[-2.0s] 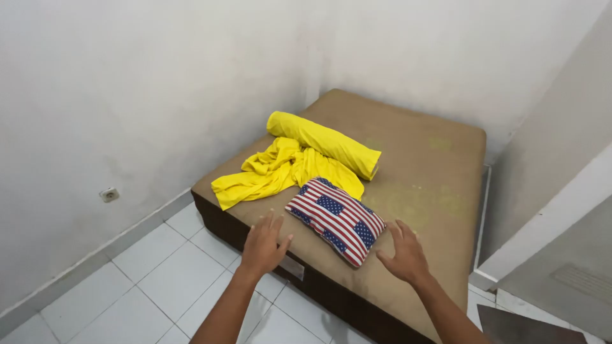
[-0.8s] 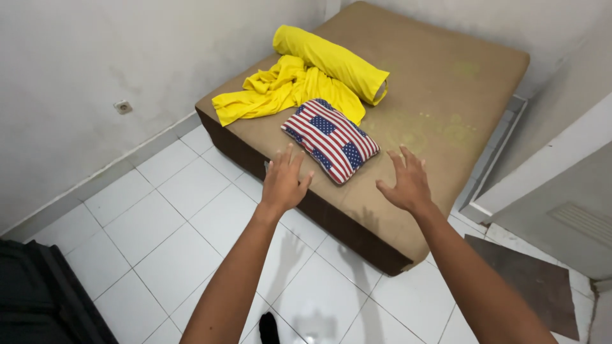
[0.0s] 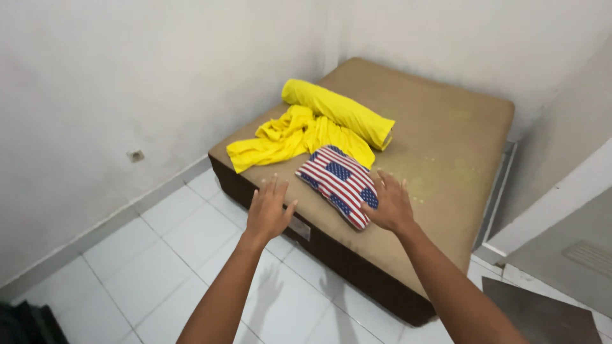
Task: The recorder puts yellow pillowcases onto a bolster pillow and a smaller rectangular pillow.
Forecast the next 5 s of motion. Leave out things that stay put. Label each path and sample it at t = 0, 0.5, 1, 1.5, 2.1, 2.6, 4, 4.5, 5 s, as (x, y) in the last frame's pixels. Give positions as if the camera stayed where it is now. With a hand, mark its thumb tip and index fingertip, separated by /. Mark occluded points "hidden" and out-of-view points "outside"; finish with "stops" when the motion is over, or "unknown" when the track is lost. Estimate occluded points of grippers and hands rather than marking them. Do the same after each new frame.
left hand: (295, 203)/(285, 181) (257, 182)/(247, 162) (248, 155)/(239, 136) (268, 132)/(259, 113) (272, 117)/(265, 100) (274, 107)/(270, 94) (275, 110)/(275, 98) (283, 119)/(284, 109) (289, 136)/(292, 127)
right hand: (363, 206)/(373, 174) (333, 185)/(343, 156) (325, 163)/(336, 137) (328, 146)/(341, 122) (328, 130)/(338, 109) (323, 123)/(335, 104) (339, 132)/(352, 119) (339, 139)/(354, 129) (339, 162)/(355, 153)

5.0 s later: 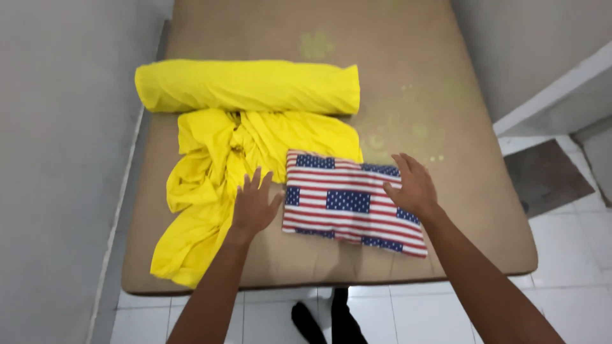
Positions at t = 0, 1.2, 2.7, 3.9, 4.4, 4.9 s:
American flag pillow: (353, 203) (353, 203) (342, 176) (361, 216) (352, 219) (346, 224)
left hand: (282, 194)/(269, 173) (334, 209)/(324, 193) (334, 195)/(328, 180) (343, 220)/(339, 206) (335, 246)/(333, 235) (325, 261)/(324, 229)
right hand: (386, 185)/(396, 155) (366, 212)/(374, 190) (348, 185)/(357, 169) (368, 265)/(365, 244) (373, 240)/(364, 200) (369, 249)/(369, 217)

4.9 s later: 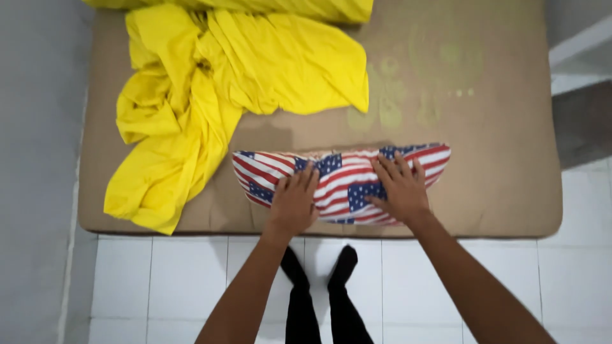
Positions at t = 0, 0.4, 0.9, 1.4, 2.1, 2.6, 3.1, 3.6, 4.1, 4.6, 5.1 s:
American flag pillow: (342, 183) (338, 185) (351, 145) (352, 143) (342, 131) (343, 135) (351, 133) (343, 142) (348, 141) (347, 143) (338, 143)
left hand: (314, 210)/(314, 171) (303, 183)/(306, 174) (310, 165)/(311, 164) (306, 184)/(311, 136) (315, 163)/(294, 113) (271, 166)/(264, 143) (275, 182)/(269, 152) (295, 177)/(271, 145) (325, 179)/(302, 140) (330, 182)/(320, 143) (333, 183)/(317, 137)
right hand: (369, 198)/(375, 159) (378, 188)/(378, 168) (402, 163)/(396, 141) (393, 154)/(395, 118) (380, 129)/(392, 90) (340, 151)/(343, 112) (306, 177)/(301, 137) (357, 148)/(360, 119) (395, 130)/(398, 100) (366, 175)/(362, 118) (348, 162)/(349, 112)

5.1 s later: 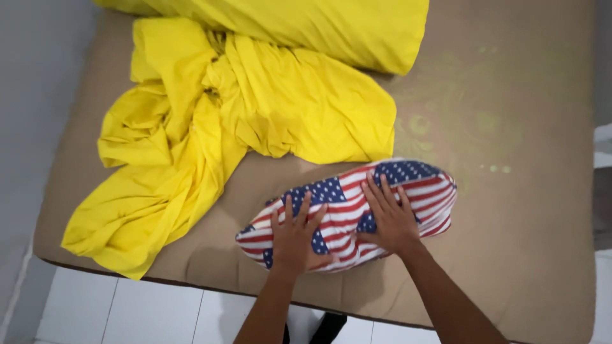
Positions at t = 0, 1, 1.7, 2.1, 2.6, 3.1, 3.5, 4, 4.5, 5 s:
American flag pillow: (348, 216) (347, 201) (347, 201) (339, 214) (334, 234) (356, 276) (267, 268) (94, 304) hidden hidden
left hand: (335, 260)/(325, 206) (331, 234)/(313, 197) (334, 230)/(313, 191) (323, 226)/(288, 183) (297, 248)/(292, 230) (327, 244)/(339, 221) (327, 312)/(374, 241) unknown
right hand: (355, 237)/(365, 182) (343, 214)/(350, 167) (343, 209)/(350, 163) (340, 218)/(354, 176) (356, 265)/(359, 217) (357, 262)/(361, 194) (378, 171)/(357, 121) (102, 14)/outside unknown

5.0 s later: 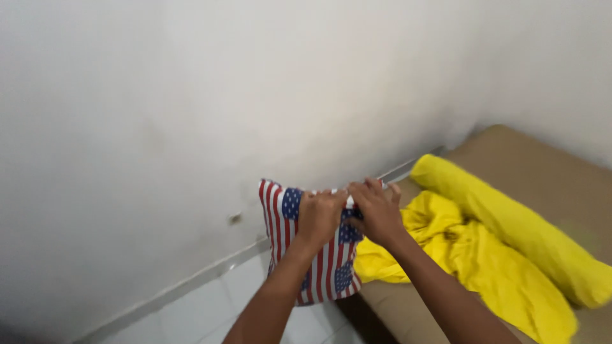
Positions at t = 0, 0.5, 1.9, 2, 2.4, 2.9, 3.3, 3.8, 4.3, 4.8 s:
American flag pillow: (318, 244) (326, 241) (247, 281) (251, 281) (259, 287) (249, 263) (236, 255) (222, 254) (217, 250) (211, 256)
left hand: (339, 199)/(345, 193) (326, 194)/(331, 179) (240, 261)/(254, 249) (238, 262)/(251, 249) (230, 276)/(236, 255) (215, 268)/(215, 244) (217, 248)/(224, 234) (196, 252)/(203, 241) (192, 262)/(197, 249) (187, 266)/(189, 250)
right hand: (349, 222)/(347, 187) (344, 197)/(336, 178) (296, 280)/(285, 236) (288, 286)/(278, 242) (290, 254)/(272, 243) (275, 243)/(261, 233) (271, 242)/(260, 224) (272, 236)/(261, 223) (262, 227)/(252, 216) (251, 233)/(242, 224)

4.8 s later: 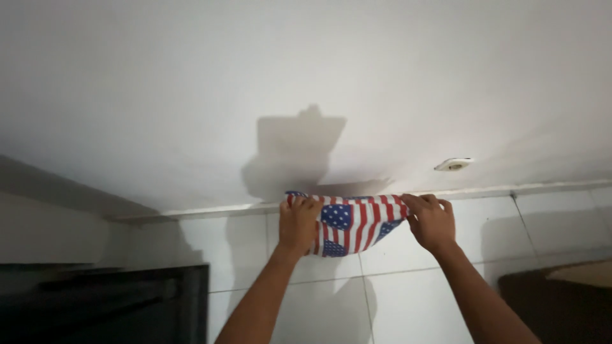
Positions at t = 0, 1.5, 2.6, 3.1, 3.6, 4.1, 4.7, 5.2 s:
American flag pillow: (346, 222) (348, 189) stops
left hand: (312, 220)/(320, 199) (337, 229)/(349, 204) (326, 179)/(301, 148) (323, 171)/(311, 144) (304, 158)/(304, 143) (308, 155)/(307, 139) (296, 153)/(293, 140) (339, 196)/(343, 167)
right hand: (410, 217)/(402, 197) (360, 223)/(369, 195) (371, 190)/(389, 161) (368, 181)/(384, 154) (375, 194)/(389, 163) (378, 189)/(396, 160) (378, 191)/(396, 162) (365, 194)/(381, 166)

